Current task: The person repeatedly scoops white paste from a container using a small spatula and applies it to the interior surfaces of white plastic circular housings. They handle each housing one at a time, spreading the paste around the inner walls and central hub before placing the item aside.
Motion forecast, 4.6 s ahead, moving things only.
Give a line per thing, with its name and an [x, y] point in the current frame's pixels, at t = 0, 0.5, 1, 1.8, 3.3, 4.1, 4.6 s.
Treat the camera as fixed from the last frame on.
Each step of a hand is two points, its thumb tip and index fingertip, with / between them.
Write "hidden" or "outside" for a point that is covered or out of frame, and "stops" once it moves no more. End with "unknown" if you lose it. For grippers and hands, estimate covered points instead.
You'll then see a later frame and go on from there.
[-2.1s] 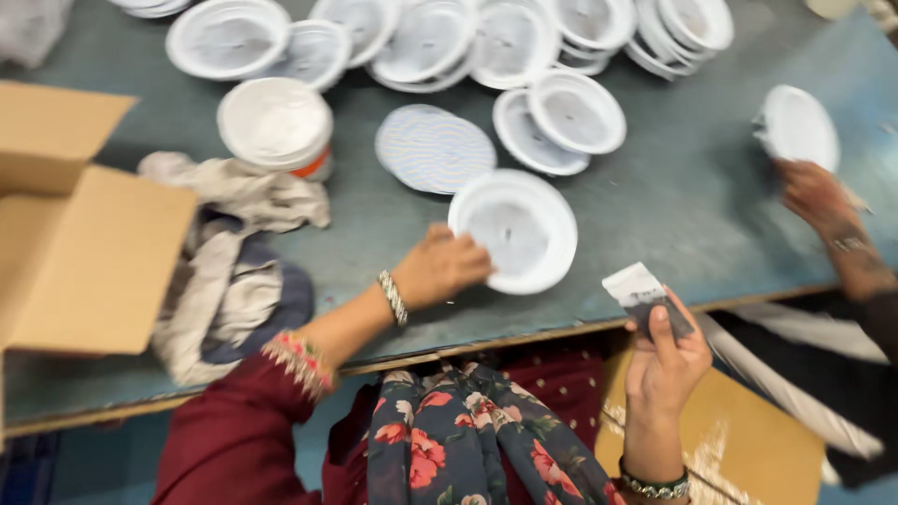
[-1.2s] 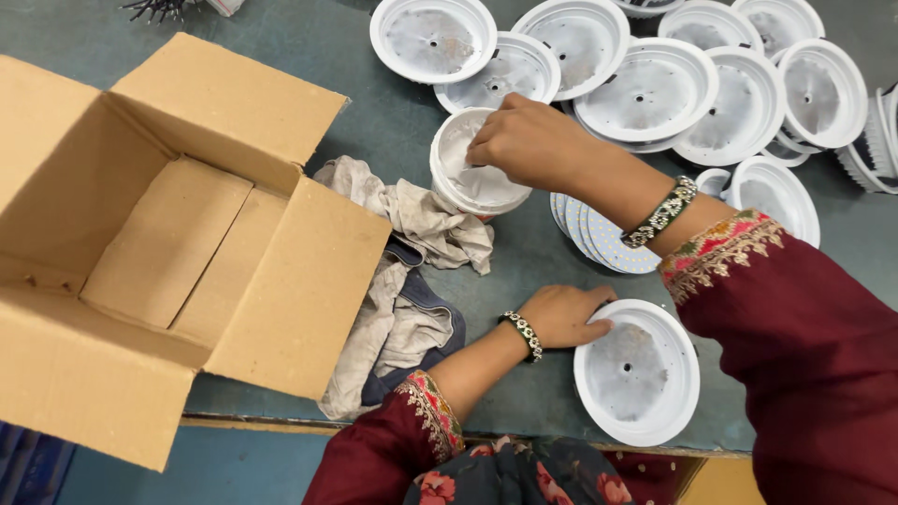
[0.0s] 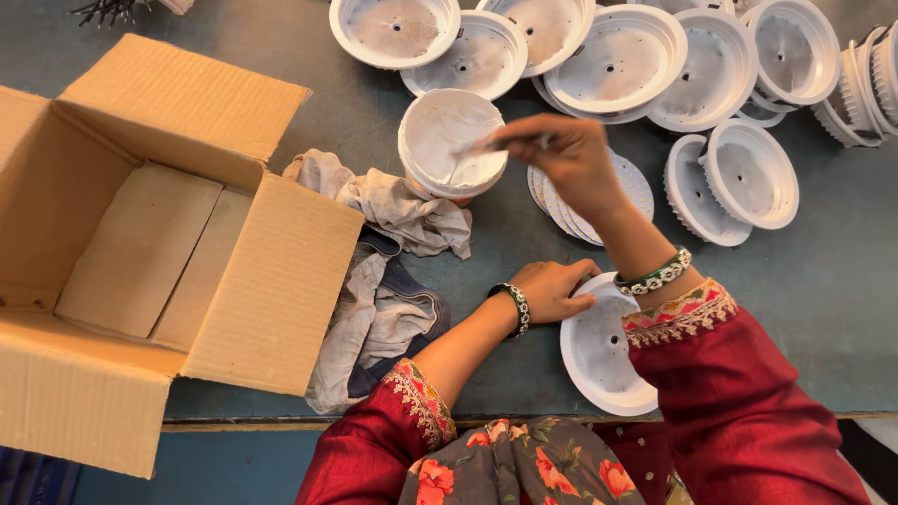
small flat metal spatula: [491, 143] [527, 163] [690, 304] [629, 314] [592, 354] [665, 363] [650, 321]
right hand: [511, 148]/[500, 136] [537, 158]/[529, 148] [706, 317]/[695, 299] [649, 339]/[644, 321] [596, 388]/[588, 360] [688, 378]/[669, 373] [663, 348]/[648, 336]

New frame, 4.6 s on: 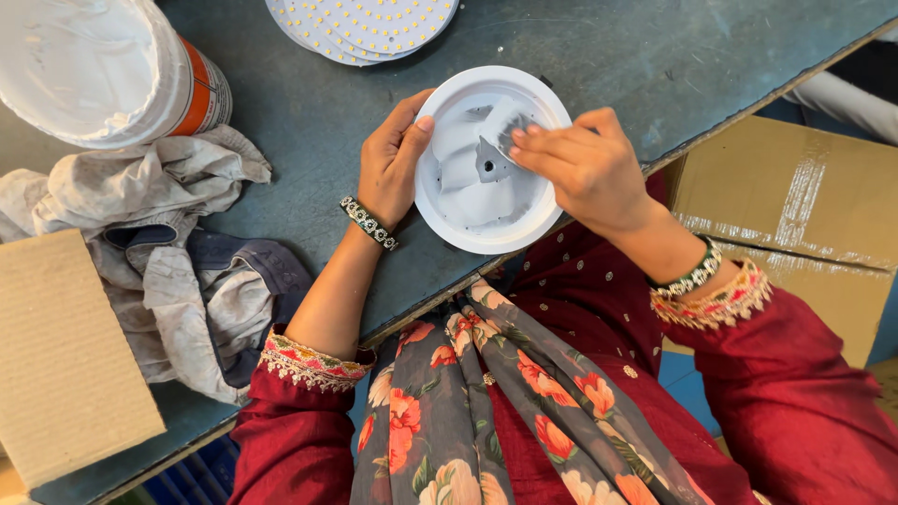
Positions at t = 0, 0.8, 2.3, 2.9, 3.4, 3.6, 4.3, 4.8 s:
small flat metal spatula: [511, 130] [496, 139] [483, 225] [456, 231] [454, 188] [470, 230] [500, 221] [584, 176]
left hand: [426, 119]/[439, 97] [426, 120]/[438, 96] [421, 119]/[433, 94] [419, 118]/[431, 93] [420, 118]/[431, 93] [420, 119]/[431, 95] [421, 120]/[431, 99] [443, 50]/outside
right hand: [541, 156]/[516, 151] [520, 153]/[495, 153] [509, 239]/[488, 218] [484, 242]/[453, 227] [479, 211]/[452, 194] [502, 240]/[476, 225] [528, 230]/[506, 217] [582, 179]/[583, 157]

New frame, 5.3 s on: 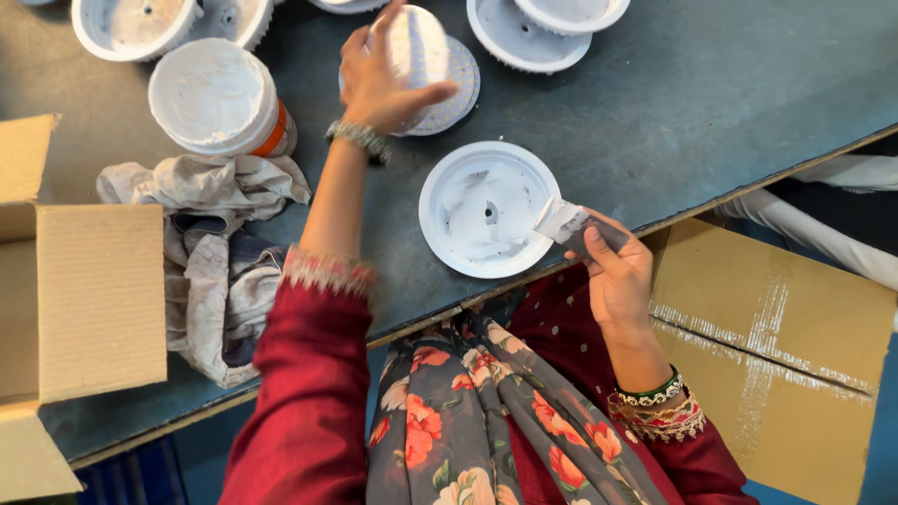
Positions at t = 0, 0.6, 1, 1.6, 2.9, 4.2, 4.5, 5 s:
small flat metal spatula: [579, 230] [427, 203] [409, 202] [223, 73] outside [331, 132] [370, 125] [387, 112]
round LED circuit board: [415, 49] [381, 176] [366, 165] [293, 152] [277, 136] [303, 153] stops
left hand: [451, 92]/[394, 1] [329, 179]/[413, 119] [319, 169]/[390, 111] [284, 152]/[366, 96] [272, 142]/[350, 87] [320, 178]/[346, 100] [304, 172]/[351, 99] [330, 188]/[345, 93]
right hand: [591, 230]/[582, 215] [456, 223]/[431, 206] [447, 247]/[413, 224] [278, 71]/[242, 73] outside [346, 154]/[327, 129] [374, 138]/[362, 115] [380, 114]/[381, 97]

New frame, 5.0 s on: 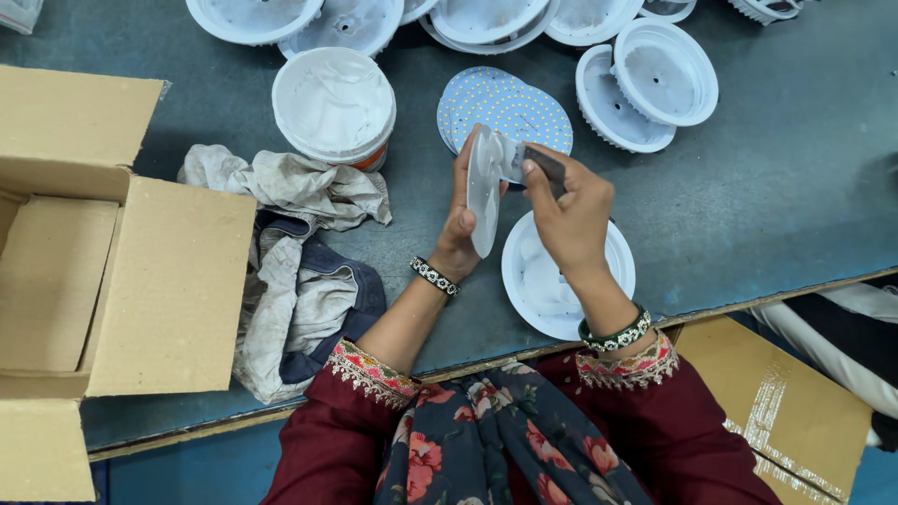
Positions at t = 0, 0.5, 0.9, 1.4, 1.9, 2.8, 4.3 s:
small flat metal spatula: [530, 163] [520, 166] [493, 175] [467, 173] [456, 191] [490, 242] [502, 173]
round LED circuit board: [483, 191] [489, 192] [480, 190] [468, 187] [462, 184] [445, 179] [476, 198]
left hand: [470, 222]/[475, 129] [483, 220]/[476, 131] [468, 214]/[466, 135] [440, 197]/[463, 142] [422, 193]/[466, 145] [387, 173]/[456, 142] [431, 187]/[480, 128]
right hand: [526, 163]/[526, 147] [513, 164]/[512, 143] [495, 185]/[491, 160] [481, 199]/[473, 173] [474, 216]/[459, 192] [527, 258]/[503, 242] [531, 191]/[517, 178]

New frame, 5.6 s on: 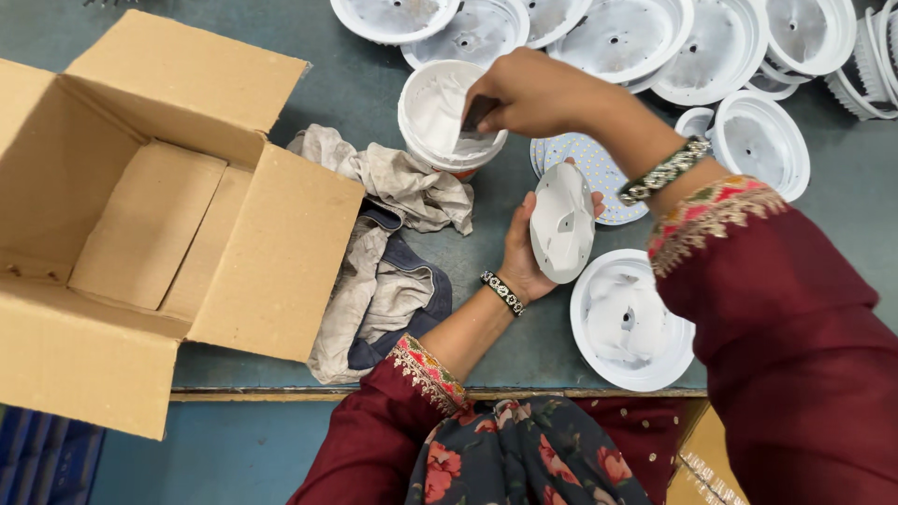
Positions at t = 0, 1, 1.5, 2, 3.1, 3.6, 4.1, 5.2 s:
small flat metal spatula: [474, 123] [602, 131] [555, 229] [579, 267] [586, 286] [625, 224] [613, 246] [590, 299]
round LED circuit board: [563, 222] [563, 226] [556, 223] [555, 222] [569, 229] [585, 240] [574, 234] [554, 224]
left hand: [523, 195]/[572, 172] [515, 193]/[573, 171] [510, 190]/[567, 168] [505, 190]/[562, 167] [536, 213]/[570, 167] [552, 222]/[594, 176] [537, 213]/[582, 172] [519, 206]/[552, 163]
right hand: [486, 131]/[467, 118] [611, 147]/[604, 124] [591, 249]/[569, 237] [615, 283]/[595, 271] [611, 309]/[602, 292] [645, 252]/[641, 231] [635, 274]/[629, 254] [617, 322]/[613, 302]

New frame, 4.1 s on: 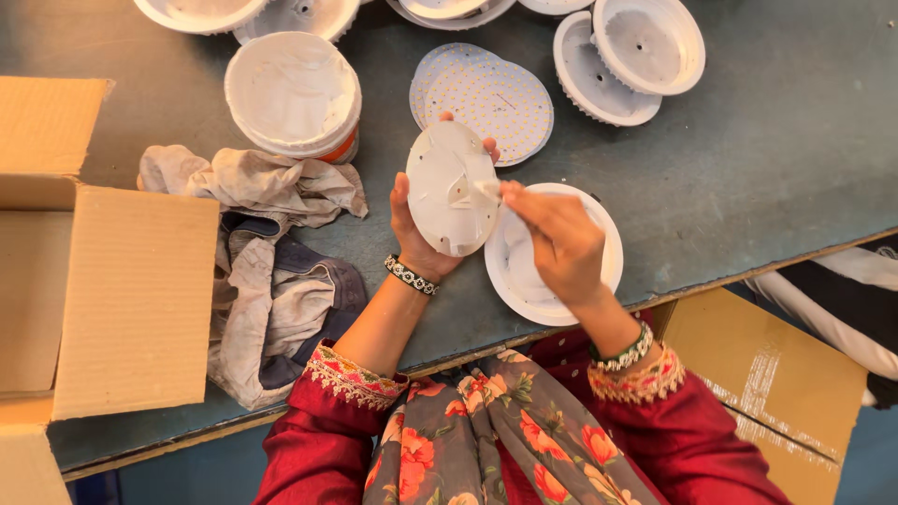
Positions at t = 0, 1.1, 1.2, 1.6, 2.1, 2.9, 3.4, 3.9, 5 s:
small flat metal spatula: [492, 189] [476, 252] [490, 221] [492, 182] [499, 222] [490, 220] [578, 263] [707, 287] [756, 323]
white round plastic housing: [553, 254] [553, 254] [553, 254] [553, 254] [553, 254] [553, 254] [553, 254] [550, 247] [650, 207]
round LED circuit board: [452, 188] [434, 182] [444, 186] [466, 200] [462, 198] [462, 199] [442, 184] [564, 249] [651, 211]
left hand: [395, 177]/[448, 118] [381, 174]/[415, 116] [390, 178]/[434, 118] [420, 194]/[468, 126] [418, 191]/[462, 125] [412, 181]/[458, 127] [392, 173]/[429, 113] [586, 308]/[617, 230] [619, 187]/[601, 178]
right hand: [525, 212]/[507, 193] [513, 268]/[497, 250] [518, 244]/[506, 225] [521, 208]/[507, 190] [532, 248]/[518, 231] [521, 239]/[508, 225] [591, 280]/[590, 264] [718, 295]/[720, 280] [769, 335]/[773, 325]

